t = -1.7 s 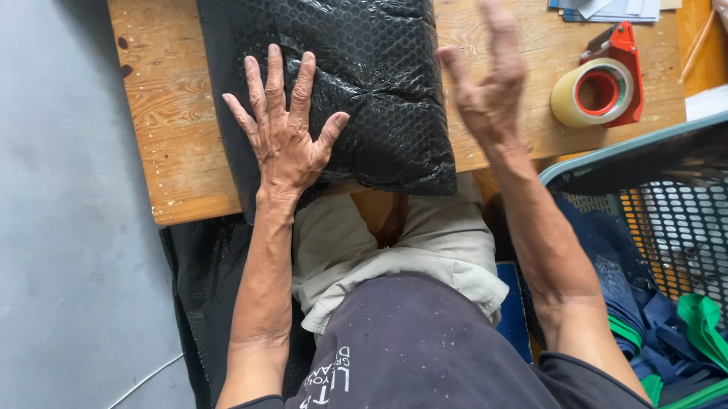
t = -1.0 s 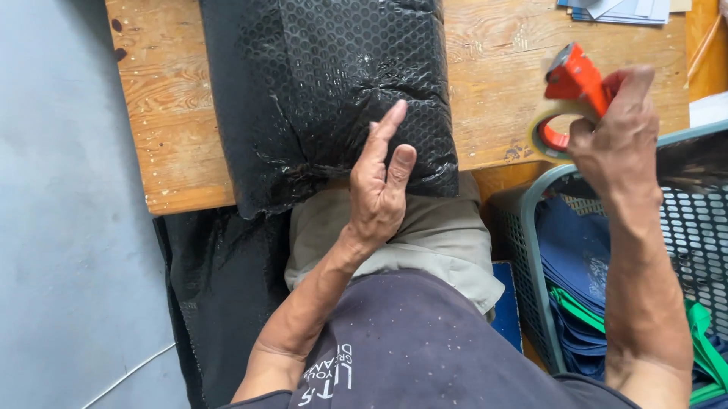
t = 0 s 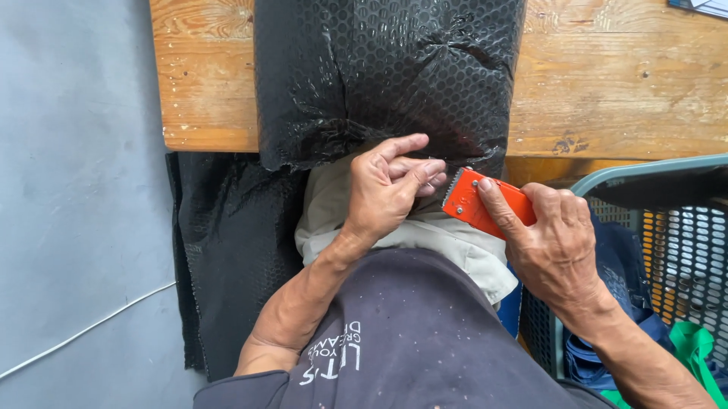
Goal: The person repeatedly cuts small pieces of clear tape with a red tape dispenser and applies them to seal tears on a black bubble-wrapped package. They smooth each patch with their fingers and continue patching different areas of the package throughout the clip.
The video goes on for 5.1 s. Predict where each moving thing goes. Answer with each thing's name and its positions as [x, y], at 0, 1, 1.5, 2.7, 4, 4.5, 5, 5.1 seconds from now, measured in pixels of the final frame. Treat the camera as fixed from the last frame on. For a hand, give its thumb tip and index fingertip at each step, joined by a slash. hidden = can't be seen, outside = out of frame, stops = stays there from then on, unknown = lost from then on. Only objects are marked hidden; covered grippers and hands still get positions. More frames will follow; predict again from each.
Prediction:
red tape dispenser with clear tape roll: [489, 204] [565, 217] [613, 130] [690, 89] stops
black bubble-wrapped package: [384, 77] [384, 77] [384, 77] [384, 77] [384, 77] [384, 77] [392, 69] [396, 67]
small piece of clear tape: hidden hidden outside [515, 213] [626, 181] [565, 233] [554, 231] [548, 227]
left hand: [430, 170]/[423, 141] [547, 193]/[573, 151] outside [454, 154]/[482, 150] [485, 143]/[511, 130] [485, 158]/[513, 134] [498, 143]/[507, 127] [501, 137]/[503, 133]
right hand: [519, 212]/[484, 179] [569, 231]/[576, 226] [632, 157]/[633, 104] [539, 230]/[539, 234] [631, 204]/[553, 154] [582, 242]/[516, 182] [570, 250]/[524, 171] [566, 258]/[515, 169]

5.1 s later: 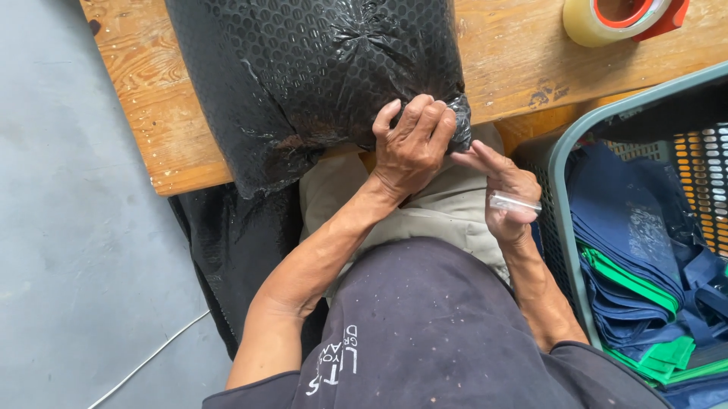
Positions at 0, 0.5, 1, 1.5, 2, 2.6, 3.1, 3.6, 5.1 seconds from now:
small piece of clear tape: [515, 202] [575, 175] [577, 153] [589, 197] [568, 203] [524, 206] [535, 162] [561, 132] [470, 157]
left hand: [446, 119]/[451, 112] [464, 105]/[458, 112] [469, 114]/[473, 124] [437, 173]/[436, 168] [448, 159]/[457, 165] [436, 169]/[443, 182] [436, 139]/[445, 128] [452, 161]/[452, 132] [439, 128]/[435, 137]
right hand: [535, 233]/[474, 146] [588, 194]/[515, 112] [593, 178]/[512, 101] [590, 230]/[517, 146] [582, 230]/[510, 129] [550, 230]/[478, 126] [565, 184]/[476, 131] [589, 150]/[484, 112] [473, 161]/[487, 153]

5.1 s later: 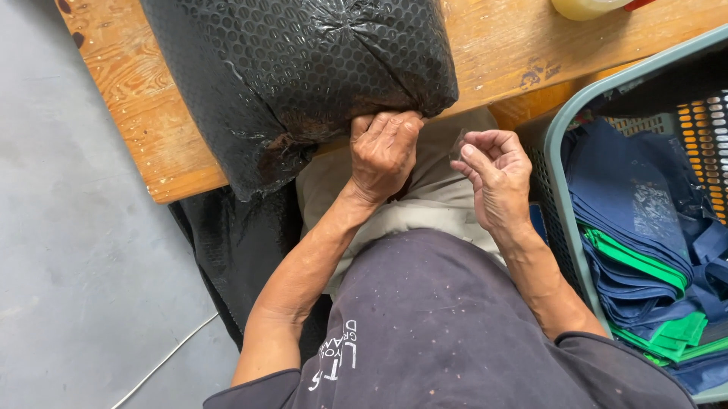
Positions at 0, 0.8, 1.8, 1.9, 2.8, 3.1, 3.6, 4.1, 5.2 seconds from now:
small piece of clear tape: [461, 145] [447, 153] [442, 144] [443, 141] [443, 132] [438, 128] [437, 127] [438, 135] [426, 105]
left hand: [424, 118]/[421, 127] [427, 115]/[426, 126] [434, 113]/[432, 126] [433, 113]/[432, 127] [434, 113]/[431, 128] [436, 111]/[429, 125] [430, 114]/[430, 123] [428, 115]/[428, 124] [422, 128]/[410, 111]
right hand: [464, 149]/[479, 140] [460, 150]/[451, 137] [460, 146]/[452, 125] [462, 145]/[455, 121] [455, 133]/[443, 100] [451, 134]/[434, 99] [442, 143]/[442, 109] [442, 169]/[449, 124] [431, 110]/[434, 103]

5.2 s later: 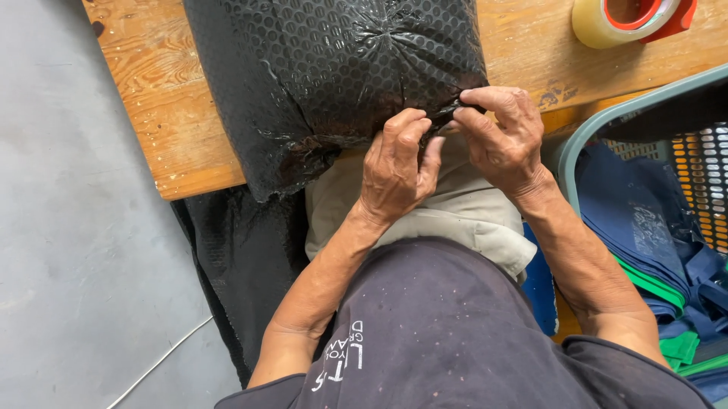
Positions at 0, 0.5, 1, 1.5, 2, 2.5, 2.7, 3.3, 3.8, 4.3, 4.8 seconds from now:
black bubble-wrapped package: [336, 70] [333, 72] [331, 71] [330, 72] [326, 76] [325, 75] [323, 74] [325, 74] [329, 75] [322, 75] [330, 73]
left hand: [442, 135]/[432, 118] [428, 122]/[410, 110] [429, 122]/[412, 108] [423, 108]/[411, 105] [431, 161]/[440, 135] [424, 128]/[433, 121] [439, 139]/[431, 125] [421, 134]/[426, 123] [436, 116]/[432, 119] [429, 118]/[429, 121] [393, 131]/[396, 134]
right hand: [451, 119]/[454, 112] [443, 90]/[479, 65] [447, 109]/[472, 69] [439, 119]/[470, 61] [434, 109]/[473, 63] [436, 118]/[467, 74] [445, 111]/[466, 76] [442, 111]/[456, 86] [450, 133]/[481, 89] [439, 113]/[454, 89] [470, 121]/[455, 112]

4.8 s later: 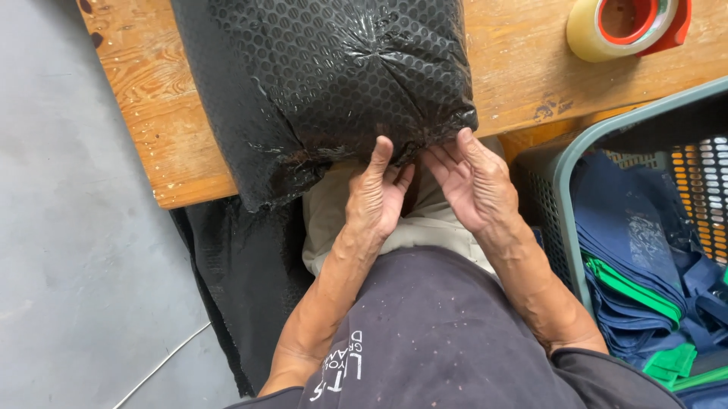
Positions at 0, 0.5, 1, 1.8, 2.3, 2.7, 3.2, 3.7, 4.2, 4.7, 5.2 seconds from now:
black bubble-wrapped package: [325, 82] [353, 77] [367, 71] [407, 80] [400, 76] [400, 76] [400, 76] [394, 69] [384, 70] stops
left hand: [388, 139]/[391, 142] [234, 207]/[259, 178] [315, 164]/[289, 138] [310, 192]/[300, 167] [315, 195]/[299, 167] [325, 199]/[299, 178] [310, 196]/[309, 186] [325, 195]/[296, 179] [301, 160]/[289, 157] [307, 158]/[307, 178] [331, 187]/[319, 170]
right hand: [463, 130]/[449, 121] [478, 102]/[475, 100] [492, 58]/[491, 49] [346, 162]/[328, 137] [344, 157]/[295, 141] [341, 167]/[295, 142] [339, 150]/[295, 138] [327, 136]/[308, 135] [313, 147]/[305, 144] [325, 161]/[330, 168] [324, 136]/[311, 137]

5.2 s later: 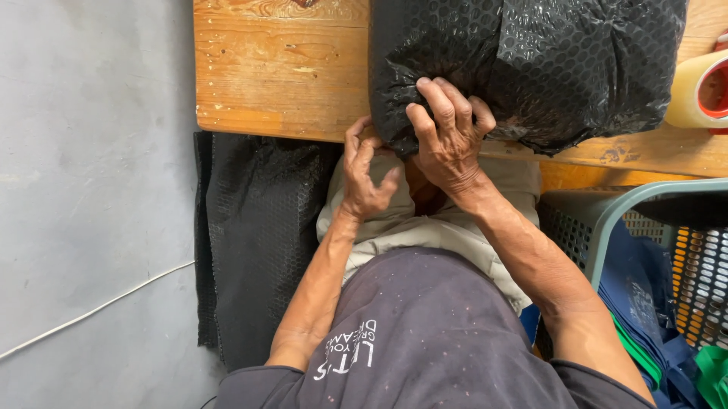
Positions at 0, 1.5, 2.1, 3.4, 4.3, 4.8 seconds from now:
red tape dispenser with clear tape roll: [701, 89] [701, 89] [701, 89] [715, 98] [533, 212] [489, 211]
left hand: [404, 164]/[393, 143] [395, 110]/[366, 100] [402, 133]/[381, 120] [395, 137]/[386, 124] [485, 186]/[493, 177] [448, 173]/[449, 180]
right hand: [421, 110]/[408, 106] [403, 114]/[410, 105] [412, 117]/[413, 124] [707, 105]/[697, 89] [542, 210]/[562, 194] [513, 219]/[480, 192]

